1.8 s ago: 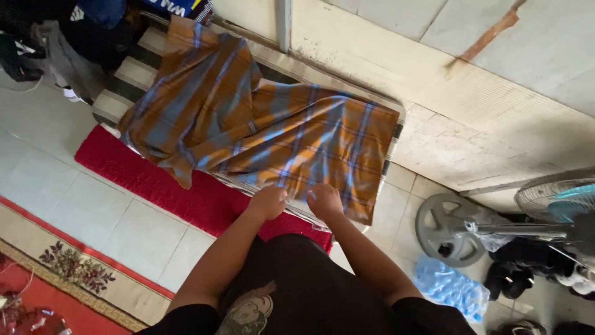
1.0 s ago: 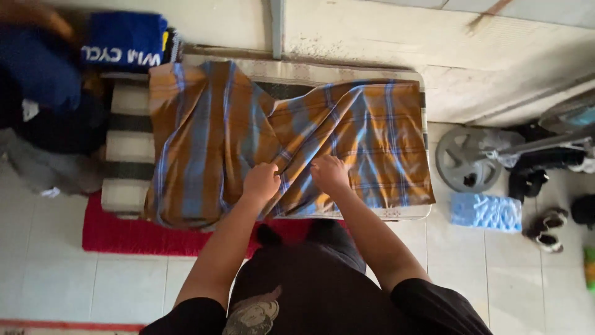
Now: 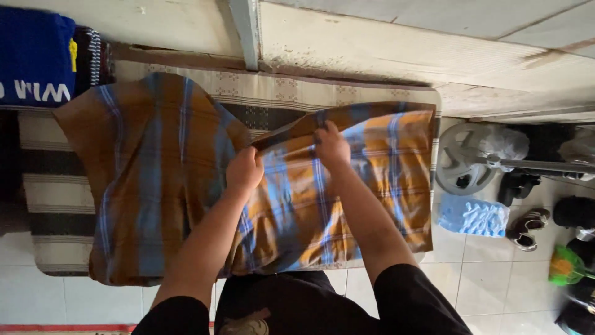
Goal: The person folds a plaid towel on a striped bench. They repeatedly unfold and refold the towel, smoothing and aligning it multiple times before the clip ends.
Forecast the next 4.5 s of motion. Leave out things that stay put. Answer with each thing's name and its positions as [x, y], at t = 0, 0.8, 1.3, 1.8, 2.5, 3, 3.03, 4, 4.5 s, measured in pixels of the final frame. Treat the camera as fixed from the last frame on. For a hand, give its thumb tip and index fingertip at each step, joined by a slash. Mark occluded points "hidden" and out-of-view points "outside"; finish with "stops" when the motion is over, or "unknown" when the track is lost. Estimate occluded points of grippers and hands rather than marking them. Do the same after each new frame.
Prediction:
orange and blue plaid towel: [253, 191] [248, 188] [243, 185] [244, 185] [225, 180] [228, 183] [228, 183] [241, 179] [250, 184]
left hand: [258, 156]/[255, 156] [249, 124]/[246, 119] [249, 124]/[245, 124] [286, 121]/[281, 118] [370, 114]/[367, 105] [378, 111]/[372, 109] [379, 111]/[374, 109] [363, 116]/[363, 109] [335, 139]/[333, 133]
right hand: [319, 144]/[316, 133] [320, 114]/[324, 113] [322, 133]/[329, 113] [353, 158]/[359, 149] [396, 114]/[399, 107] [409, 115]/[412, 109] [410, 116]/[412, 111] [446, 123]/[445, 121] [360, 126]/[358, 122]

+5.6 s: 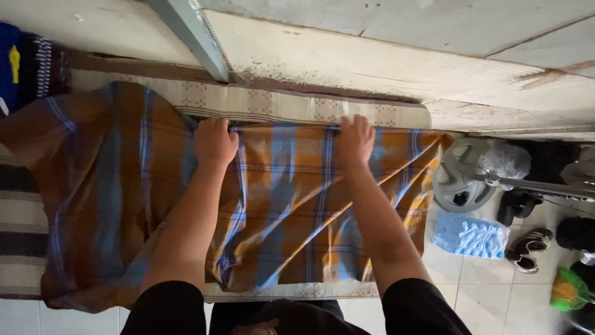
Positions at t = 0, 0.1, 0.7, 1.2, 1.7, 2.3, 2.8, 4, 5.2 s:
orange and blue plaid towel: [228, 203] [227, 205] [228, 206] [219, 206] [212, 205] [211, 214] [213, 223] [164, 209] [220, 237]
left hand: [230, 135]/[225, 130] [229, 134]/[226, 129] [200, 175]/[197, 163] [144, 141]/[146, 137] [59, 130]/[59, 130] [146, 178]/[145, 163] [116, 255]/[110, 234] [5, 160]/[6, 155] [236, 328]/[242, 307]
right hand: [343, 133]/[343, 127] [315, 141]/[314, 134] [239, 167]/[235, 149] [231, 167]/[233, 136] [229, 166]/[230, 138] [172, 177]/[169, 154] [158, 248]/[163, 221] [21, 155]/[30, 136] [275, 322]/[281, 313]

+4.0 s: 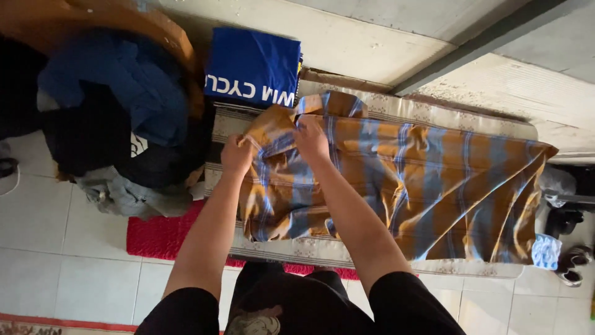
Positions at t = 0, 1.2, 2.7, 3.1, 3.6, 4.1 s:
orange and blue plaid towel: [381, 181] [413, 207] [440, 194] [442, 205] [460, 213] [468, 218]
left hand: [252, 138]/[241, 136] [411, 285]/[412, 270] [488, 259]/[487, 258] [497, 265]/[497, 262] [503, 250]/[500, 246] [531, 264]/[526, 252]
right hand: [296, 132]/[299, 120] [442, 282]/[445, 275] [516, 266]/[520, 252] [537, 261]/[538, 258] [589, 273]/outside [591, 280]/outside

